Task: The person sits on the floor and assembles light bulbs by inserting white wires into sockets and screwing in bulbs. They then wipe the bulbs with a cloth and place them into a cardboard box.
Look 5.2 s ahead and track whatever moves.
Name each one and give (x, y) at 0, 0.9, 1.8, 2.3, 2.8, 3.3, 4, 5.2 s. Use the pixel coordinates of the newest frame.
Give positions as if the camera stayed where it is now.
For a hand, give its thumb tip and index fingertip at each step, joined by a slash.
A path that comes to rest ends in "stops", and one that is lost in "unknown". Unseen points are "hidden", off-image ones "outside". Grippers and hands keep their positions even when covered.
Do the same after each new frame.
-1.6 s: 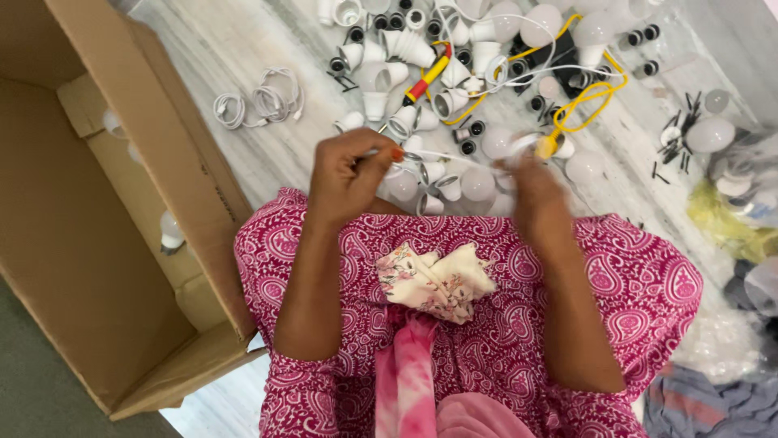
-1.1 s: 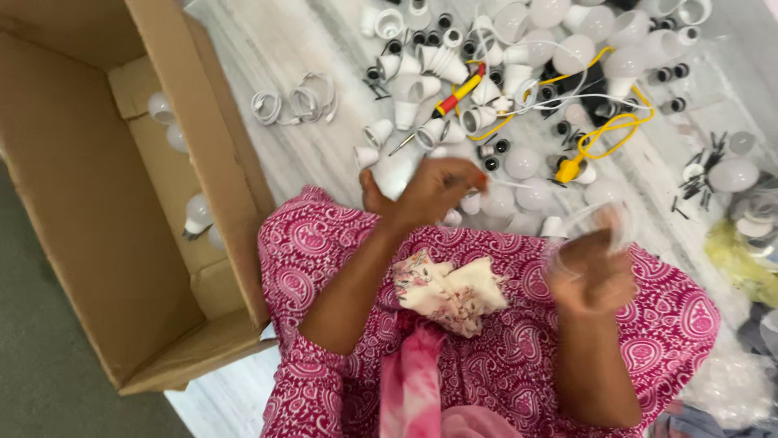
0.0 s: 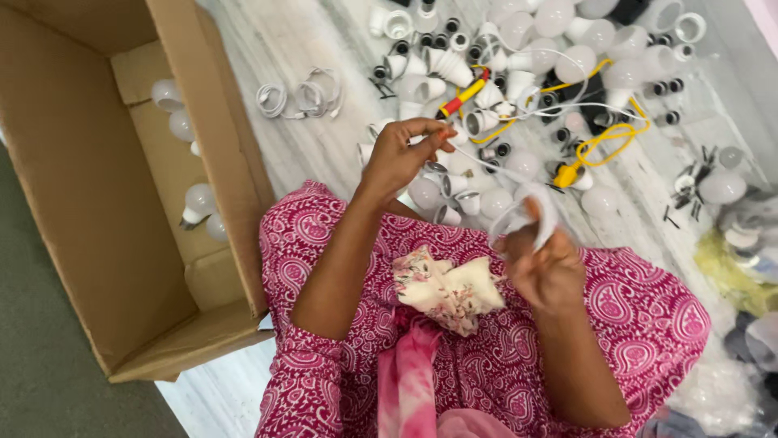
white cable: (523, 209) (480, 201) (501, 209) (510, 193) (503, 213) (501, 229) (487, 200) (461, 217)
left hand: (444, 137)/(453, 137) (472, 208)/(468, 200) (499, 198)/(516, 191) (499, 201)/(504, 178) (489, 202)/(496, 188) (505, 227)/(517, 194) (489, 179)/(494, 172) (462, 175)/(464, 183)
right hand: (546, 259)/(530, 207) (471, 225)/(467, 196) (509, 218)/(498, 218) (521, 196)/(538, 181) (499, 205)/(506, 194) (516, 208)/(499, 208) (501, 210)/(494, 189) (509, 213)/(504, 207)

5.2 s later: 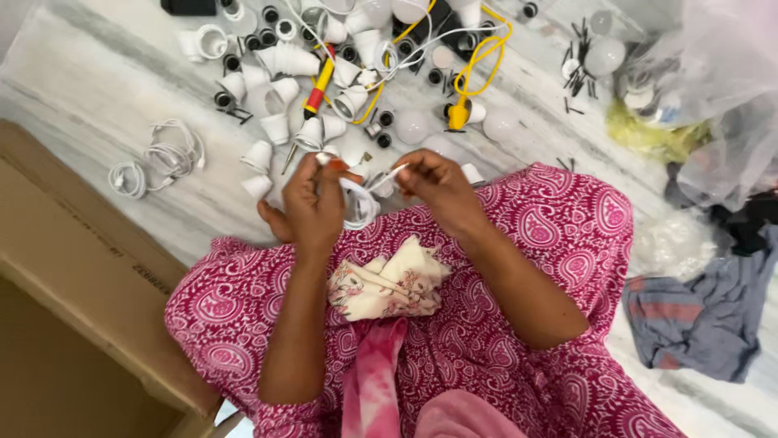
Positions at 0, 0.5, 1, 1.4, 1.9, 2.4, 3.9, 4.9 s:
white cable: (359, 202) (378, 168) (378, 171) (395, 156) (386, 166) (401, 188) (169, 122) (195, 181)
left hand: (335, 162)/(343, 168) (355, 152)/(359, 152) (341, 150)/(355, 146) (360, 151)/(377, 149) (357, 140)/(361, 134) (382, 201)/(392, 194) (182, 109)/(151, 97) (375, 220)/(308, 91)
right hand: (404, 176)/(398, 171) (381, 187)/(383, 179) (389, 183)/(381, 155) (399, 161)/(401, 143) (394, 173)/(399, 160) (417, 195)/(417, 184) (386, 141)/(381, 130) unknown

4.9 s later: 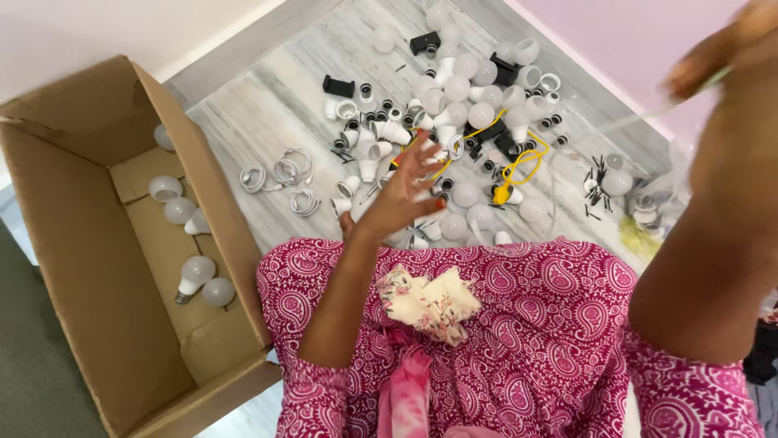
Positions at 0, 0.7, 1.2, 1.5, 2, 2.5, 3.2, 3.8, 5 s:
white cable: hidden (364, 245) (425, 232) (452, 168) (448, 192) (447, 175) (409, 190) (492, 210) (462, 178)
left hand: (446, 206)/(420, 127) (273, 64)/(290, 81) (481, 193)/(471, 192) (435, 156)/(427, 167) (439, 187)/(449, 179) (436, 171)/(440, 166) (381, 162)/(385, 157) (488, 221)/(486, 221) (443, 170)/(452, 171)

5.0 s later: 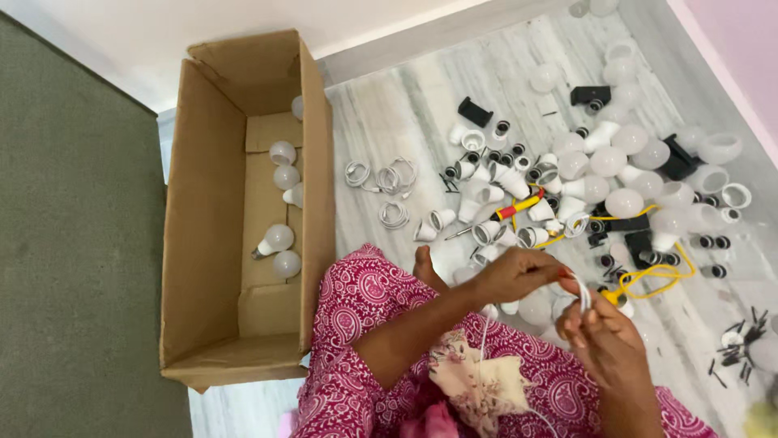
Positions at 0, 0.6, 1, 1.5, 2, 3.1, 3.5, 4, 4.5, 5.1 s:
white cable: (581, 292) (656, 283) (508, 286) (601, 294) (606, 264) (645, 290) (523, 305) (592, 282) (564, 283) (562, 286)
left hand: (561, 275)/(572, 278) (577, 321)/(572, 321) (522, 250)/(514, 244) (569, 296)/(573, 298) (529, 267)/(527, 270) (535, 278)/(529, 286) (512, 222)/(538, 241) (559, 297)/(573, 286) (536, 296)/(541, 297) (540, 281)/(552, 269)
right hand: (592, 314)/(569, 285) (662, 279)/(686, 258) (517, 332)/(509, 302) (632, 324)/(612, 286) (596, 277)/(612, 243) (625, 304)/(647, 273) (530, 329)/(510, 305) (619, 287)/(601, 260) (544, 305)/(558, 277) (577, 302)/(554, 277)

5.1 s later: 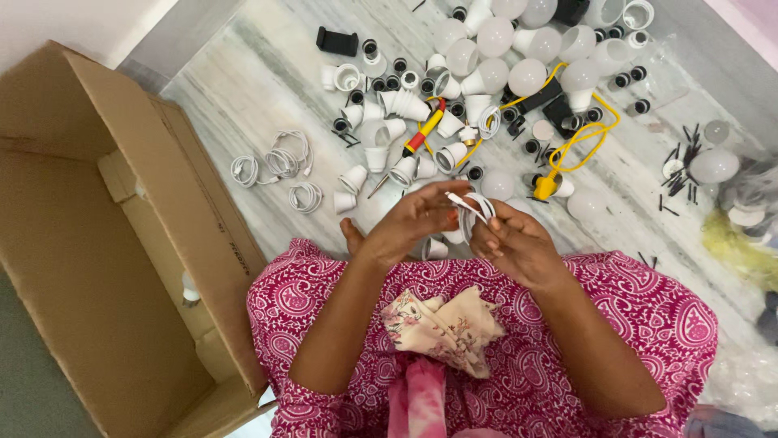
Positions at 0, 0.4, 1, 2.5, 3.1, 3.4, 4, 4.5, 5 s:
white cable: (474, 209) (474, 210) (468, 214) (449, 190) (457, 202) (458, 203) (458, 228) (450, 216) (445, 223)
left hand: (452, 214)/(461, 194) (464, 211)/(466, 213) (462, 210)/(465, 198) (435, 186)/(434, 175) (445, 194)/(453, 180) (446, 195)/(451, 184) (445, 219)/(485, 193) (447, 205)/(453, 188) (451, 197)/(444, 212)
right hand: (491, 221)/(464, 203) (492, 204)/(480, 195) (478, 200)/(472, 183) (476, 214)/(488, 197) (472, 198)/(462, 186) (463, 208)/(456, 201) (464, 221)/(455, 217) (453, 223)/(448, 211) (450, 220)/(455, 193)

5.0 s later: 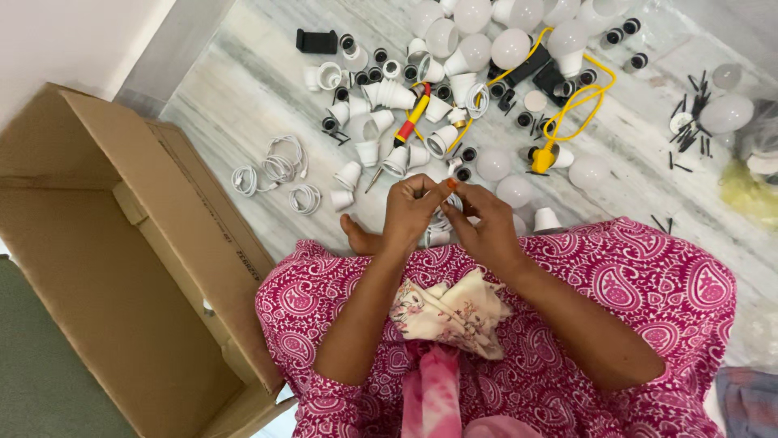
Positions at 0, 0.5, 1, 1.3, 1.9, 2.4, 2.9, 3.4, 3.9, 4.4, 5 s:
white cable: (445, 211) (447, 206) (469, 192) (481, 191) (458, 194) (456, 205) (452, 196) (436, 196) (453, 179) (448, 188) (356, 176)
left hand: (449, 183)/(444, 199) (444, 191)/(454, 180) (458, 200)/(460, 185) (466, 198)/(476, 194) (443, 188)/(442, 172) (444, 191)/(462, 171) (443, 176)/(433, 181) (407, 161)/(420, 179) (450, 189)/(442, 156) (429, 179)/(442, 178) (356, 162)/(354, 157)
right hand: (447, 207)/(449, 179) (460, 201)/(449, 177) (483, 180)/(480, 170) (496, 172)/(509, 159) (475, 188)/(461, 172) (473, 189)/(456, 183) (460, 195)/(447, 179) (448, 203)/(439, 201) (463, 189)/(456, 196) (464, 189)/(457, 185) (467, 186)/(467, 169)

